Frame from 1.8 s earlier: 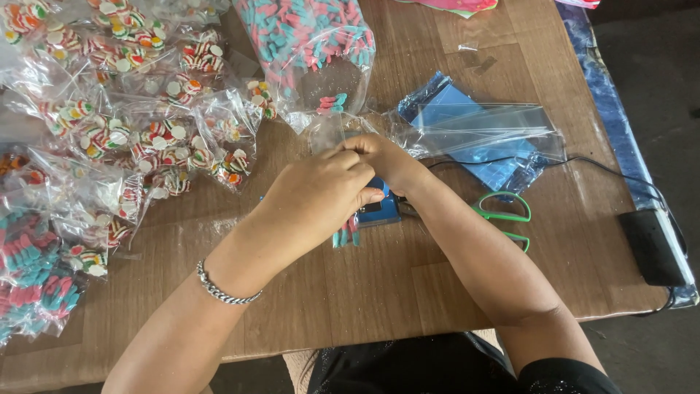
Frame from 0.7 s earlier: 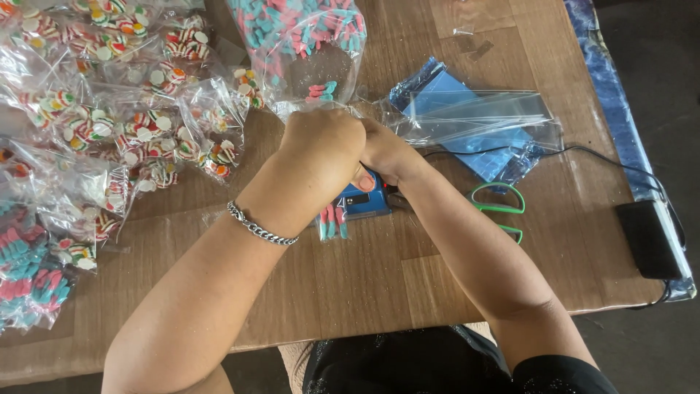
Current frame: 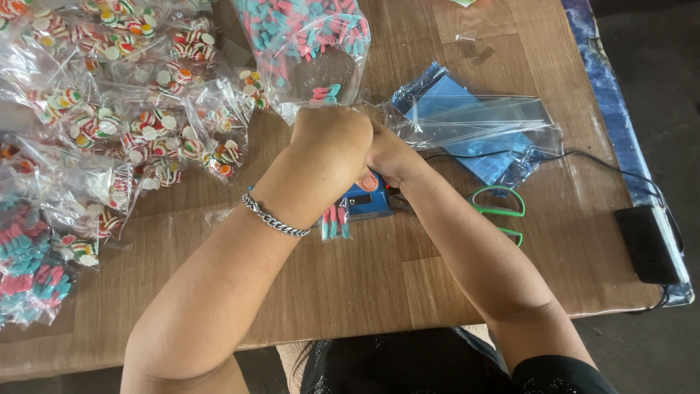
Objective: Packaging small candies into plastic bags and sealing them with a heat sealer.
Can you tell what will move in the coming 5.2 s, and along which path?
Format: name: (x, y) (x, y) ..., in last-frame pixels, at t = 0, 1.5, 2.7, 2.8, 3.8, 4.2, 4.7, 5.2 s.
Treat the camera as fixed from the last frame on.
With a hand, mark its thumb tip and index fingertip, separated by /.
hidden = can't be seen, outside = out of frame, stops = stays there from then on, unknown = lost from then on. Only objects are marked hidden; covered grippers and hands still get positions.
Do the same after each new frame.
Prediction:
blue heat sealer with hinged arm: (355, 201) (323, 215) (290, 207) (289, 207) (287, 207) (287, 207) (289, 206) (283, 209)
small clear bag of pink and blue candies: (335, 214) (336, 213) (328, 209) (327, 210) (321, 214) (318, 210) (320, 211) (325, 215)
left hand: (350, 152)/(346, 148) (338, 180)/(336, 174) (112, 221)/(125, 196) (114, 222)/(127, 195) (111, 222)/(127, 195) (110, 221)/(126, 196) (95, 221)/(126, 193) (119, 213)/(150, 183)
right hand: (339, 150)/(331, 158) (331, 140)/(329, 158) (324, 161)/(317, 162) (321, 170)/(317, 173) (319, 199)/(316, 201) (317, 195)/(315, 199) (313, 170)/(315, 176) (310, 161)/(330, 178)

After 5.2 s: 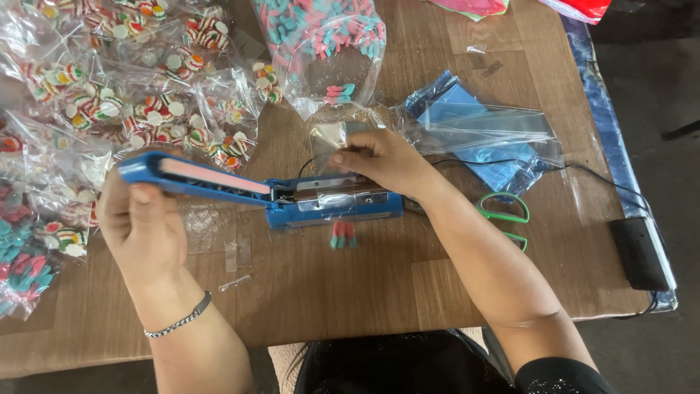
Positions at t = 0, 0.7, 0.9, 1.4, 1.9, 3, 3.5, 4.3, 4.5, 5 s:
blue heat sealer with hinged arm: (306, 201) (365, 201) (365, 201) (366, 201) (355, 198) (354, 200) (357, 200) (361, 201) (355, 196) (311, 195)
left hand: (143, 194)/(170, 166) (381, 187)/(375, 167) (382, 187)/(366, 181) (380, 189)/(362, 184) (376, 186)/(358, 173) (373, 181)/(352, 136) (376, 180)/(354, 132) (379, 185)/(363, 175) (364, 177)/(384, 155) (114, 181)/(155, 151)
right hand: (333, 155)/(349, 175) (350, 171)/(349, 169) (350, 169)/(342, 165) (349, 153)/(346, 161) (351, 162)/(353, 153) (346, 148)/(344, 144) (343, 147)/(339, 145) (340, 144)/(333, 146) (348, 141)/(337, 148) (346, 138)/(337, 151)

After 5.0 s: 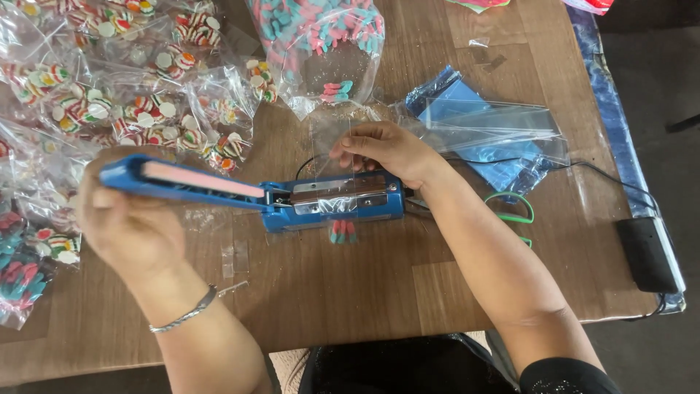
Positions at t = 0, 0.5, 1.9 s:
left hand: (95, 197)/(140, 162) (36, 198)/(91, 172) (51, 184)/(96, 166)
right hand: (343, 140)/(334, 154) (345, 143)/(336, 152) (342, 188)/(332, 191)

